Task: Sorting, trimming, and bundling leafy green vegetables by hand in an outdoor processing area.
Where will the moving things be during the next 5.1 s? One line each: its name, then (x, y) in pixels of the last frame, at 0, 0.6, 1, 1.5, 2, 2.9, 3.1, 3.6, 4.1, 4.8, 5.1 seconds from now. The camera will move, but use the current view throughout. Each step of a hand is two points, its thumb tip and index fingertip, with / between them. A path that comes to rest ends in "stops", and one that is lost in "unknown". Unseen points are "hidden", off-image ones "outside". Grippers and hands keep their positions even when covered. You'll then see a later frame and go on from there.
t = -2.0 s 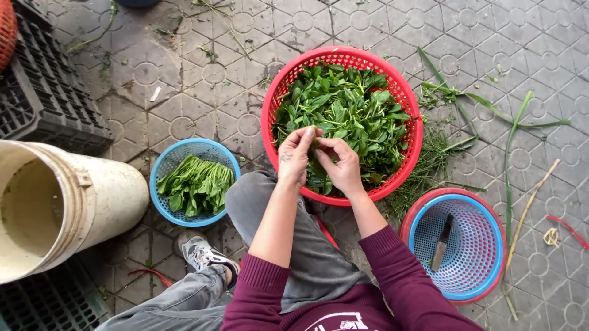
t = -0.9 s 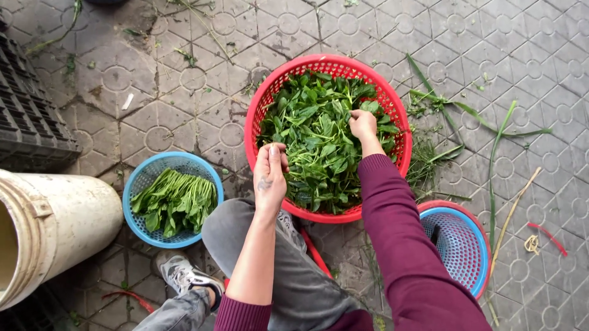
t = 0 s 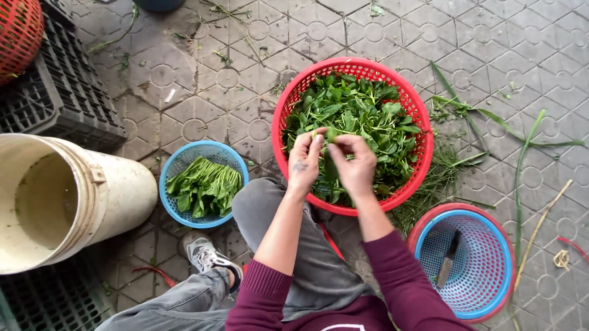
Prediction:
bunch of leafy green stems: (324, 147) (310, 141) (271, 132) (267, 141) (298, 140) (299, 148) (307, 145) (304, 152) (304, 152) (311, 144) (326, 146)
left hand: (318, 134)/(323, 127) (302, 132)/(308, 124) (247, 124)/(256, 115) (245, 131)/(254, 126) (297, 131)/(303, 129) (285, 129)/(292, 129) (295, 127)/(300, 127) (291, 132)/(296, 133) (292, 131)/(298, 133) (305, 131)/(312, 133) (327, 137)/(333, 136)
right hand: (327, 145)/(334, 139) (306, 147)/(304, 140) (321, 133)/(320, 127) (291, 141)/(291, 137) (323, 133)/(325, 124) (390, 132)/(405, 128) (343, 165)/(380, 140) (378, 119)/(386, 106) (382, 128)/(404, 106) (375, 150)/(372, 149) (378, 138)/(387, 125)

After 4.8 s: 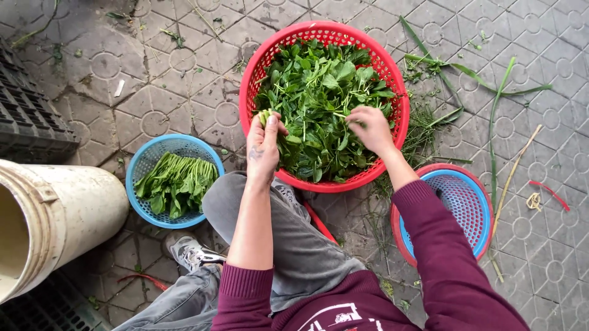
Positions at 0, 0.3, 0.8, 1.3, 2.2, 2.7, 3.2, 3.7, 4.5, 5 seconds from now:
bunch of leafy green stems: (279, 129) (295, 129) (287, 129) (286, 130) (287, 131) (294, 131) (291, 130) (289, 129) (282, 127) (284, 128)
left hand: (270, 116)/(279, 117) (295, 120)/(301, 117) (284, 117)/(288, 111) (279, 117)/(283, 114) (280, 116)/(283, 112) (292, 120)/(295, 116) (289, 116)/(291, 111) (285, 117)/(287, 110) (268, 110)/(273, 107) (272, 110)/(276, 108)
right hand: (349, 123)/(346, 122) (349, 113)/(357, 98) (292, 126)/(292, 117) (295, 123)/(294, 118) (348, 109)/(349, 104) (338, 105)/(339, 88) (299, 130)/(296, 114) (290, 124)/(289, 115) (364, 120)/(365, 115) (344, 77)/(339, 74)

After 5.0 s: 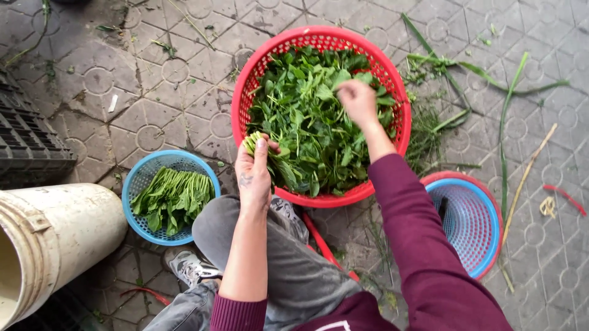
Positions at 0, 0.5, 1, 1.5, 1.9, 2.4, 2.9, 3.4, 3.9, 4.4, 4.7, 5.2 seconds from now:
bunch of leafy green stems: (272, 156) (277, 155) (276, 159) (78, 275) (123, 271) (130, 258) (140, 253) (171, 254) (182, 266) (145, 243) (153, 216) (166, 221)
left hand: (259, 139)/(264, 136) (267, 140)/(272, 138) (271, 145)/(273, 139) (53, 263)/(54, 252) (112, 255)/(115, 251) (116, 242)/(117, 234) (131, 227)/(132, 223) (162, 230)/(168, 224) (177, 242)/(186, 237) (178, 244)/(119, 223) (178, 227)/(142, 216) (176, 232)/(159, 230)
right hand: (339, 91)/(335, 88) (320, 104)/(317, 97) (352, 95)/(350, 86) (199, 130)/(193, 105) (113, 271)/(103, 259) (123, 255)/(115, 243) (128, 250)/(123, 245) (137, 238)/(143, 211) (147, 246)/(151, 243) (115, 228)/(123, 224) (131, 197)/(136, 195) (201, 210)/(205, 211)

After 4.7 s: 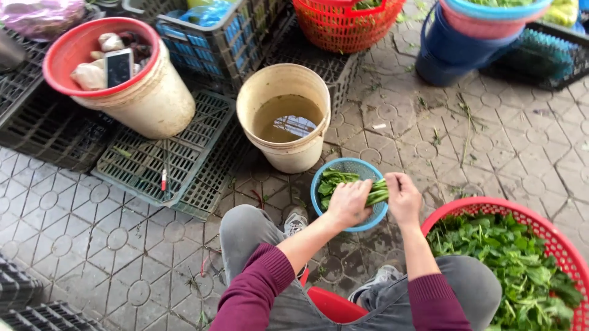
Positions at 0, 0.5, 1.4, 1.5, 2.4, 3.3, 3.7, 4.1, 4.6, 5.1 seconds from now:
bunch of leafy green stems: (375, 192) (338, 197) (352, 199) (353, 198) (360, 194) hidden hidden hidden hidden hidden
stack of aligned leafy greens: (333, 183) (333, 183) (333, 183) (333, 183) (346, 187) (345, 195) (347, 196) (344, 203) (348, 203) (350, 200)
left hand: (371, 211)/(370, 185) (335, 208)/(329, 196) (353, 210)/(351, 190) (355, 209)/(352, 188) (358, 199)/(353, 187) (350, 196)/(349, 192) (362, 185)/(343, 177) (356, 195)/(338, 184) (361, 194)/(342, 187) (360, 195)/(344, 177)
right hand: (390, 174)/(388, 175) (358, 218)/(355, 221) (362, 209)/(369, 198) (361, 208)/(369, 197) (374, 195)/(376, 185) (352, 196)/(354, 187) (363, 200)/(373, 192) (349, 205)/(363, 214) (349, 205)/(364, 210) (351, 202)/(370, 208)

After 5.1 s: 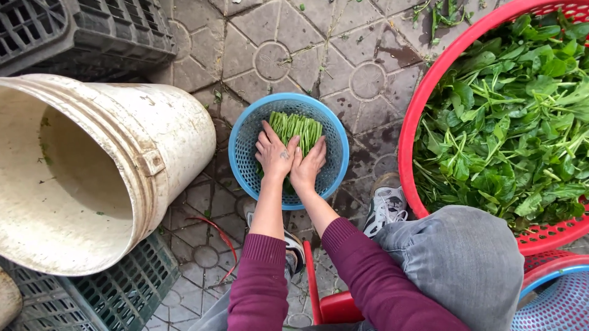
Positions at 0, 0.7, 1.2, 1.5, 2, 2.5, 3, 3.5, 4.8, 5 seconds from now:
stack of aligned leafy greens: (294, 140) (292, 140) (289, 142) (290, 162) (311, 177) stops
small bunch of leafy green stems: hidden hidden hidden hidden hidden hidden (588, 272) outside outside outside
left hand: (299, 135)/(263, 121) (282, 133)/(276, 127) (277, 128)/(275, 123) (282, 118)/(279, 107) outside (578, 273)/(582, 256) outside outside outside outside
right hand: (297, 145)/(323, 134) (294, 149)/(302, 133) (291, 151)/(302, 131) (307, 226)/(327, 178) (554, 240)/(558, 230) (459, 212)/(459, 206) (564, 256)/(558, 248) (490, 186)/(496, 183) outside (525, 197)/(522, 193)

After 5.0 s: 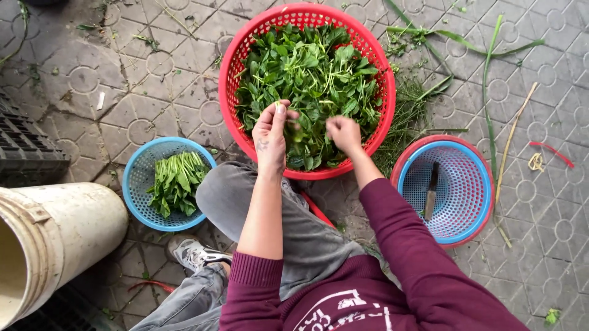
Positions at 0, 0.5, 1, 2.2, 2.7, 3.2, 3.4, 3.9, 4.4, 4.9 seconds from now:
small bunch of leafy green stems: (294, 124) (293, 126) (299, 126) (294, 130) (293, 125) (303, 138) (307, 139) (301, 131) (291, 133) (280, 130)
left hand: (281, 106)/(287, 102) (283, 109)/(291, 108) (295, 110)/(303, 108) (274, 110)/(285, 107) (283, 110)/(294, 110) (310, 118)/(308, 108) (302, 117)/(304, 110) (297, 112)/(301, 106) (278, 107)/(287, 106) (262, 107)/(268, 103)
right hand: (325, 125)/(325, 124) (325, 136)/(328, 131) (333, 105)/(331, 97) (332, 147)/(331, 146) (353, 95)/(354, 94) (315, 110)/(308, 105) (309, 115)/(307, 106) (307, 121)/(311, 113) (300, 123)/(301, 114) (324, 144)/(325, 140)

